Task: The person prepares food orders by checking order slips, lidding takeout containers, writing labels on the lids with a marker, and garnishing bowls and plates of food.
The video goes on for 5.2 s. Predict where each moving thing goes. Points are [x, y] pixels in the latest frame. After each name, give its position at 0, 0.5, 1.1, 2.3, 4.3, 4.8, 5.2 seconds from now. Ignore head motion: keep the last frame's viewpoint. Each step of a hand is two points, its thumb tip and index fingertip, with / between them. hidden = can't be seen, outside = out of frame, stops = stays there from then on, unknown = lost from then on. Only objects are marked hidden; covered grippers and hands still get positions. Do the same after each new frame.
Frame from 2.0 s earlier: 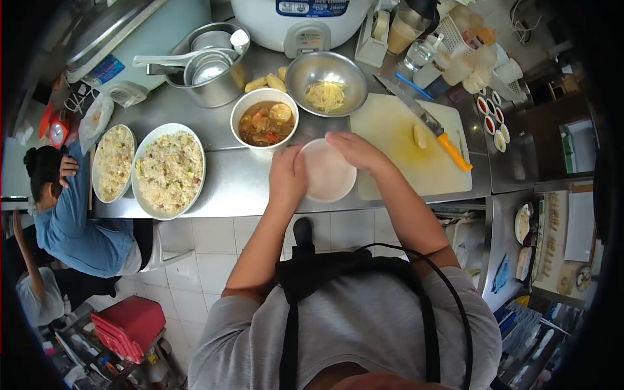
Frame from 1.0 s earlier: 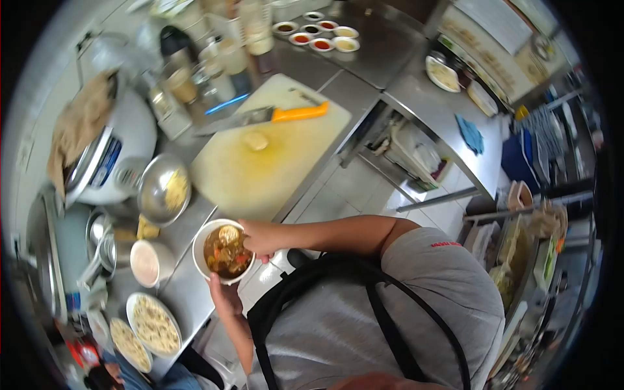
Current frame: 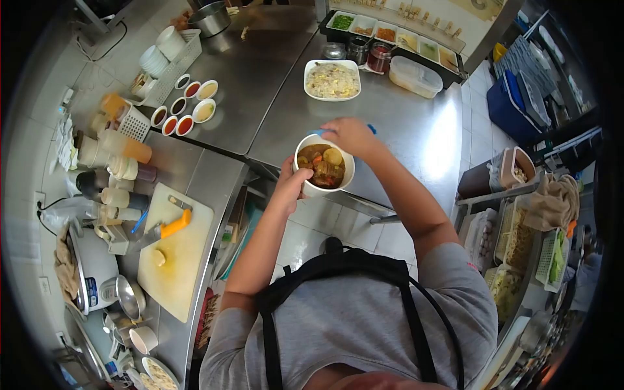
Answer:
white paper bowl of curry: [324, 164] [317, 153] [270, 171] hidden [201, 173] stops
blue cloth: [346, 132] [355, 140] [376, 132] stops
clear plastic lid: hidden hidden hidden hidden [310, 202] [277, 243] [266, 265]
left hand: [308, 171]/[298, 157] [303, 163]/[297, 155] [257, 189]/[261, 175] [203, 207]/[191, 196] [253, 213]/[239, 204] [252, 248]/[256, 248] [238, 271]/[242, 271]
right hand: [325, 133]/[326, 127] [356, 135]/[353, 134] [369, 139]/[368, 126] [353, 144]/[371, 134] [321, 198]/[322, 197] [290, 228]/[291, 227] [277, 246]/[277, 244]

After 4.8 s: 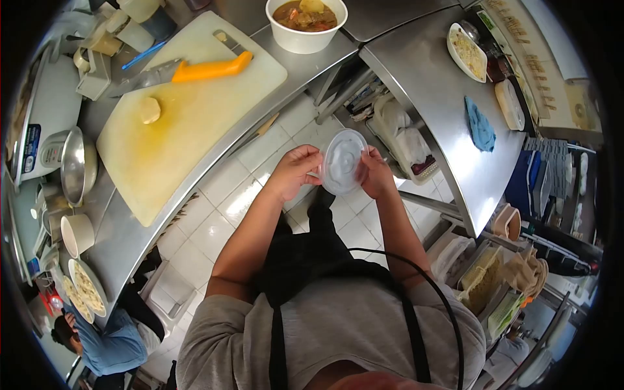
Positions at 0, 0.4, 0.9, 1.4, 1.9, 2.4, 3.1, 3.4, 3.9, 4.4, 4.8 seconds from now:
clear plastic lid: [344, 162] [320, 181] [296, 181] [296, 189] [327, 173] [370, 154] [304, 10] [302, 7] [310, 8] stops
left hand: [318, 152]/[322, 155] [286, 176]/[289, 179] [278, 203]/[279, 202] [291, 194]/[289, 197] [323, 176]/[322, 178] [367, 161]/[366, 161] [268, 1]/outside [276, 8]/outside outside [28, 152]/[47, 108] [29, 167]/[39, 148]
right hand: [363, 152]/[363, 151] [338, 166]/[338, 163] [306, 175]/[300, 171] [297, 209]/[304, 203] [425, 123]/[426, 125] [381, 131]/[374, 130] outside outside outside [120, 110]/[104, 76] [90, 69]/[101, 67]

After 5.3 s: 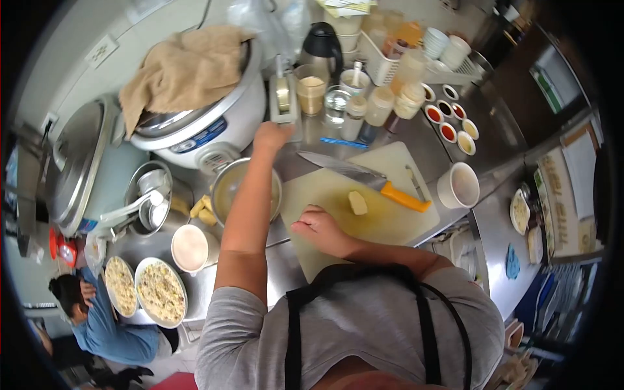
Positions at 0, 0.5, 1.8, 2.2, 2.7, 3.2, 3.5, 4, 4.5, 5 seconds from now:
white marker: hidden hidden hidden hidden hidden hidden hidden [460, 180] [489, 186] [486, 174]
black marker cap: hidden hidden hidden hidden hidden hidden hidden hidden [474, 213] [463, 206]
left hand: [292, 128]/[279, 136] [340, 118]/[335, 127] [458, 173]/[448, 171] [457, 173]/[446, 166] [305, 30]/[297, 27] [287, 47]/[284, 48] [285, 6]/[282, 6] [473, 160]/[477, 146] [482, 218]/[476, 223] [465, 212]/[459, 201]
right hand: [294, 228]/[302, 229] [401, 223]/[399, 223] [476, 196]/[468, 188] [471, 183]/[467, 178] [445, 195]/[462, 175] [445, 195]/[464, 174] [445, 195]/[462, 175] [448, 200]/[446, 185] [479, 202]/[478, 206] [476, 170]/[472, 168]

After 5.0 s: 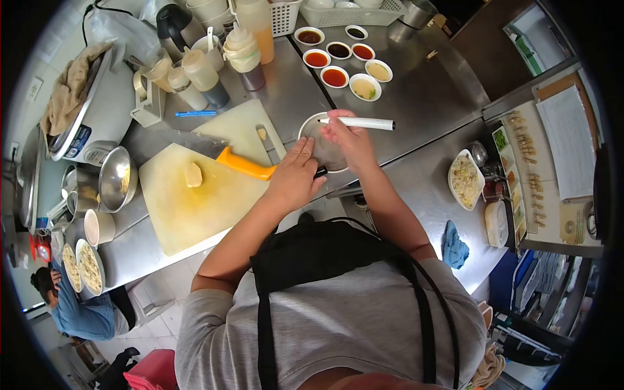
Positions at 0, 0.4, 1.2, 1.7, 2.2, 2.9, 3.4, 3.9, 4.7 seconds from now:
white marker: [359, 122] [343, 133] [349, 135] [351, 137] [362, 130] [355, 135] [354, 135] [358, 131] [360, 129]
black marker cap: [321, 172] [329, 182] [324, 182] [324, 181] [323, 180] [321, 180] stops
left hand: [322, 179]/[313, 164] [329, 190]/[320, 173] [325, 188]/[317, 175] unknown
right hand: [334, 118]/[330, 116] [321, 132]/[318, 129] [324, 144]/[331, 142] [326, 147]/[333, 144] [337, 138]/[342, 136] [329, 143]/[335, 141] [329, 143]/[336, 141] [333, 140]/[340, 139] [338, 137]/[343, 137]

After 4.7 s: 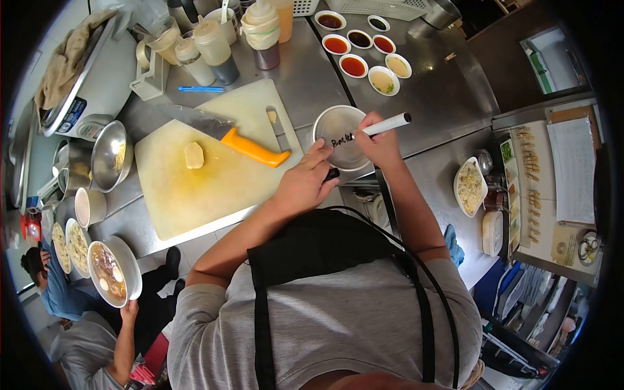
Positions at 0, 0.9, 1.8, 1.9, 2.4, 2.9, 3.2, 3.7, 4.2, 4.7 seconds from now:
white marker: [381, 126] [373, 147] [80, 148] [71, 52] hidden hidden hidden hidden hidden hidden
black marker cap: [332, 175] [329, 164] [82, 178] hidden hidden hidden hidden hidden hidden hidden
left hand: [334, 181]/[324, 171] [331, 178]/[323, 161] [103, 202]/[86, 176] [72, 217]/[52, 199] [82, 282]/[81, 278] [88, 263]/[91, 258] [82, 241]/[88, 237] [78, 216]/[82, 218] [71, 139]/[76, 136] [127, 91]/[130, 91]
right hand: [357, 131]/[363, 131] [335, 155]/[343, 152] [68, 127]/[75, 130] [64, 48]/[71, 47] [142, 11]/[159, 12] [103, 41]/[110, 39] [109, 168]/[116, 163] [143, 73]/[152, 75] [109, 161]/[118, 165] [141, 161]/[149, 163]

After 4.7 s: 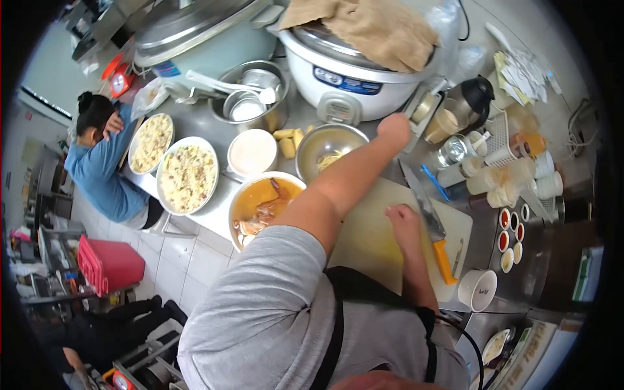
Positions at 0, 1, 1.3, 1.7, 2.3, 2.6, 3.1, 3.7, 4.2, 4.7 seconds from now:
small lidded paper cup: [253, 153] [253, 153] [253, 153] [250, 149] [475, 244] [517, 304] [481, 296] stops
white paper bowl of curry: [478, 290] [478, 290] [478, 290] [478, 290] [478, 290] [484, 293] [490, 251] stops
clear plastic lid: [484, 291] [484, 291] [484, 291] [484, 291] [484, 291] [487, 294] [494, 252] stops
left hand: [401, 126]/[398, 125] [230, 144]/[224, 146] [225, 137]/[219, 134] [234, 137]/[236, 147] [468, 239]/[456, 213] [487, 277]/[484, 268] [492, 232]/[488, 226] [460, 77]/[456, 73] [468, 65]/[463, 63] [544, 293]/[552, 283]
right hand: [388, 209]/[389, 214] [282, 160]/[288, 151] [283, 149]/[288, 144] [260, 139]/[259, 145] [489, 256]/[486, 234] [521, 317]/[524, 306] [491, 304]/[490, 294] [496, 315]/[502, 311] [501, 324]/[509, 319] [522, 290]/[524, 282]

